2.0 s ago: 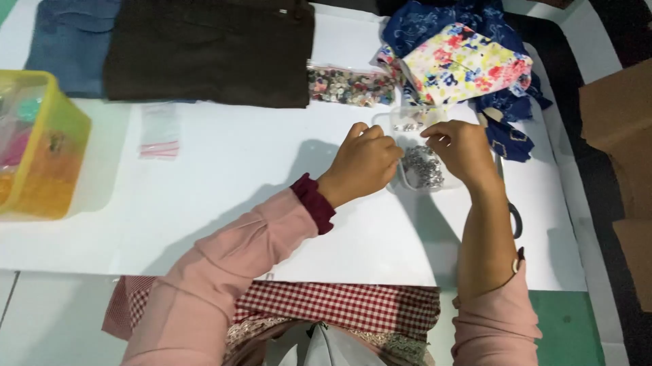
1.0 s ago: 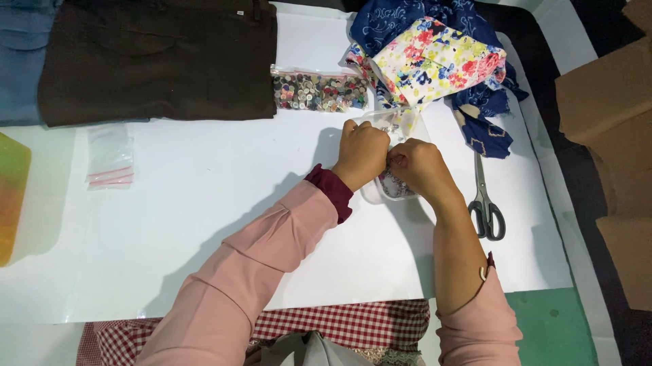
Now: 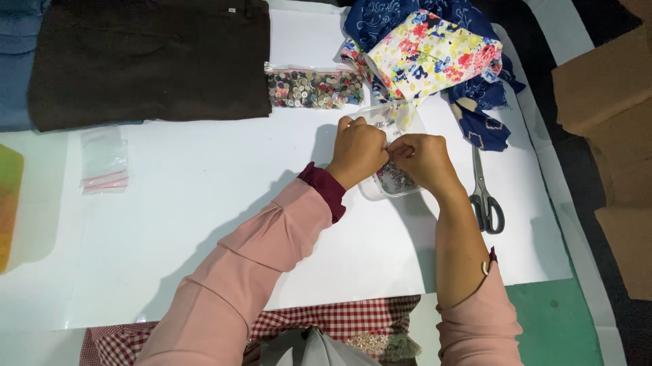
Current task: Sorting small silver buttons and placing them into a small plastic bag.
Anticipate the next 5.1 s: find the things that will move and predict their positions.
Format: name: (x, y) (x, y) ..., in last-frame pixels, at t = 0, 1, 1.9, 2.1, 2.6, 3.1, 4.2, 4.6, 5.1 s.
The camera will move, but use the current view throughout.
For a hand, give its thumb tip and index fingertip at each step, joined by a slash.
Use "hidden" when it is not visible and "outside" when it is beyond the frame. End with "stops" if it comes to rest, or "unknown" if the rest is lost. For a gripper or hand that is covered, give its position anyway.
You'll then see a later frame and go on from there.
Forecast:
bunch of small silver buttons: hidden (290, 161) (275, 162) (275, 163) (278, 167) (277, 168) (279, 169) (273, 171) (279, 170)
left hand: (379, 150)/(379, 152) (280, 160)/(282, 156) (266, 163)/(268, 161) (264, 162)/(268, 156) (265, 173)/(268, 158) (265, 177)/(269, 158) (269, 172)/(274, 155) (269, 169)/(274, 150) (263, 165)/(271, 145)
right hand: (397, 163)/(391, 153) (297, 174)/(295, 165) (285, 162)/(282, 157) (285, 163)/(281, 156) (289, 163)/(281, 154) (286, 179)/(281, 158) (292, 170)/(280, 154) (280, 177)/(271, 152) (297, 160)/(280, 137)

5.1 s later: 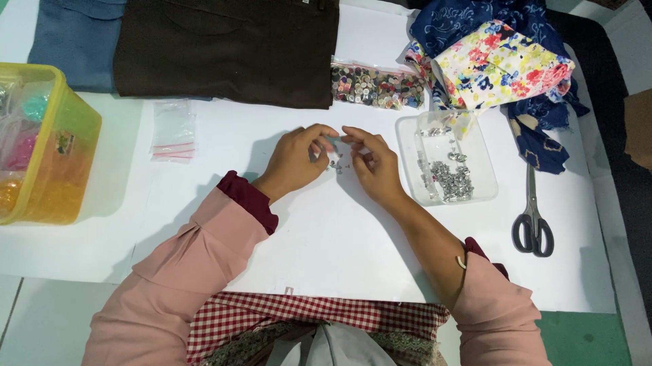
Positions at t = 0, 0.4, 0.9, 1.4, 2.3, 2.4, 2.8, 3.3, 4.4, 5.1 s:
left hand: (323, 156)/(335, 138) (322, 154)/(334, 138) (421, 161)/(431, 154) (430, 157)/(429, 161) (444, 149)/(443, 153) (450, 148)/(446, 150) (421, 140)/(417, 136) (326, 159)/(327, 157) stops
right hand: (357, 156)/(346, 131) (352, 159)/(340, 129) (459, 161)/(450, 154) (444, 172)/(437, 162) (464, 160)/(456, 153) (461, 158)/(456, 153) (427, 147)/(423, 141) (346, 161)/(344, 156) (352, 162)/(342, 153) (352, 163)/(347, 151)

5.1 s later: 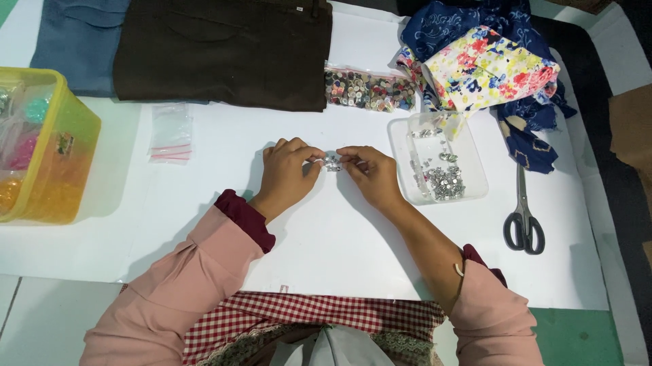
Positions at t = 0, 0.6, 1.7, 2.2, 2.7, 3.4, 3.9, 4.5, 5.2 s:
small clear zip bag: (171, 133) (171, 133) (171, 133) (171, 133) (171, 133) (171, 133) (171, 133) (171, 133) (155, 129)
left hand: (317, 164)/(321, 158) (391, 164)/(393, 159) (423, 154)/(424, 156) (399, 144)/(400, 139) (318, 173)/(322, 169) (317, 167)/(322, 155) (317, 169)/(324, 158) (225, 154)/(230, 143) (152, 151)/(157, 145)
right hand: (346, 165)/(340, 153) (428, 140)/(423, 131) (439, 165)/(435, 161) (432, 132)/(429, 129) (349, 169)/(345, 165) (345, 169)/(340, 161) (346, 169)/(339, 159) (292, 198)/(282, 196) (180, 149)/(177, 145)

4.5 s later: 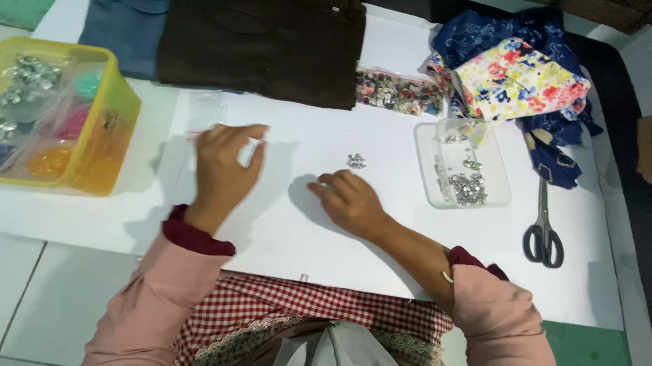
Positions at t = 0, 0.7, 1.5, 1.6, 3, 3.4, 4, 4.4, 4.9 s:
small clear zip bag: (208, 111) (192, 114) (187, 116) (189, 115) (342, 127) (343, 134) (344, 142) (341, 143) (337, 133)
left hand: (260, 143)/(267, 132) (188, 135)/(193, 130) (182, 118)/(170, 125) (176, 114)/(164, 122) (342, 129)/(336, 130) (338, 129)/(338, 135) (354, 149)/(359, 118) (352, 150)/(355, 126) (352, 140)/(343, 118)
right hand: (321, 191)/(312, 188) (214, 135)/(211, 131) (220, 135)/(216, 132) (217, 139)/(213, 137) (357, 121)/(359, 115) (349, 129)/(352, 127) (360, 139)/(353, 131) (348, 137)/(352, 134) (365, 130)/(363, 122)

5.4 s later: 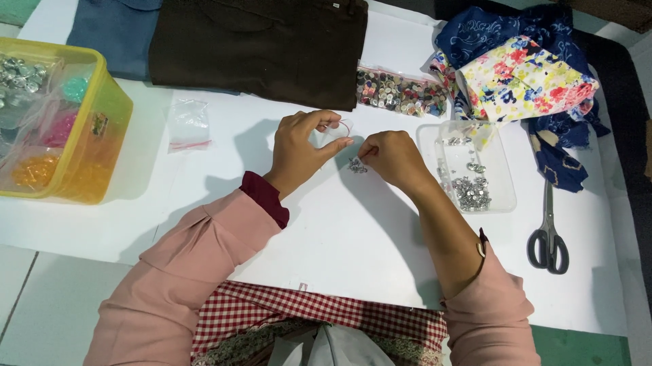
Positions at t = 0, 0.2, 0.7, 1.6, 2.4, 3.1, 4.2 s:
right hand: (368, 160)/(362, 155) (369, 157)/(362, 153) (369, 159)/(364, 156) (359, 129)/(361, 118) (365, 130)/(365, 124) (362, 159)/(357, 156) (361, 162)/(356, 156)

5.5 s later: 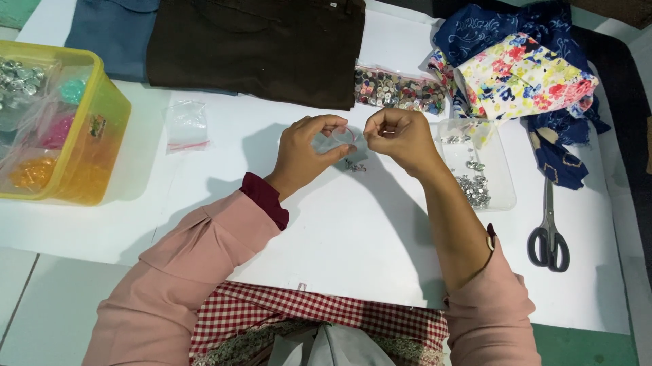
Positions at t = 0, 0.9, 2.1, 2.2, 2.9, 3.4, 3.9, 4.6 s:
right hand: (364, 138)/(366, 133) (354, 141)/(351, 131) (352, 161)/(348, 155) (353, 160)/(349, 156) (361, 136)/(361, 128) (351, 132)/(353, 123) (354, 135)/(354, 129) (354, 161)/(347, 153)

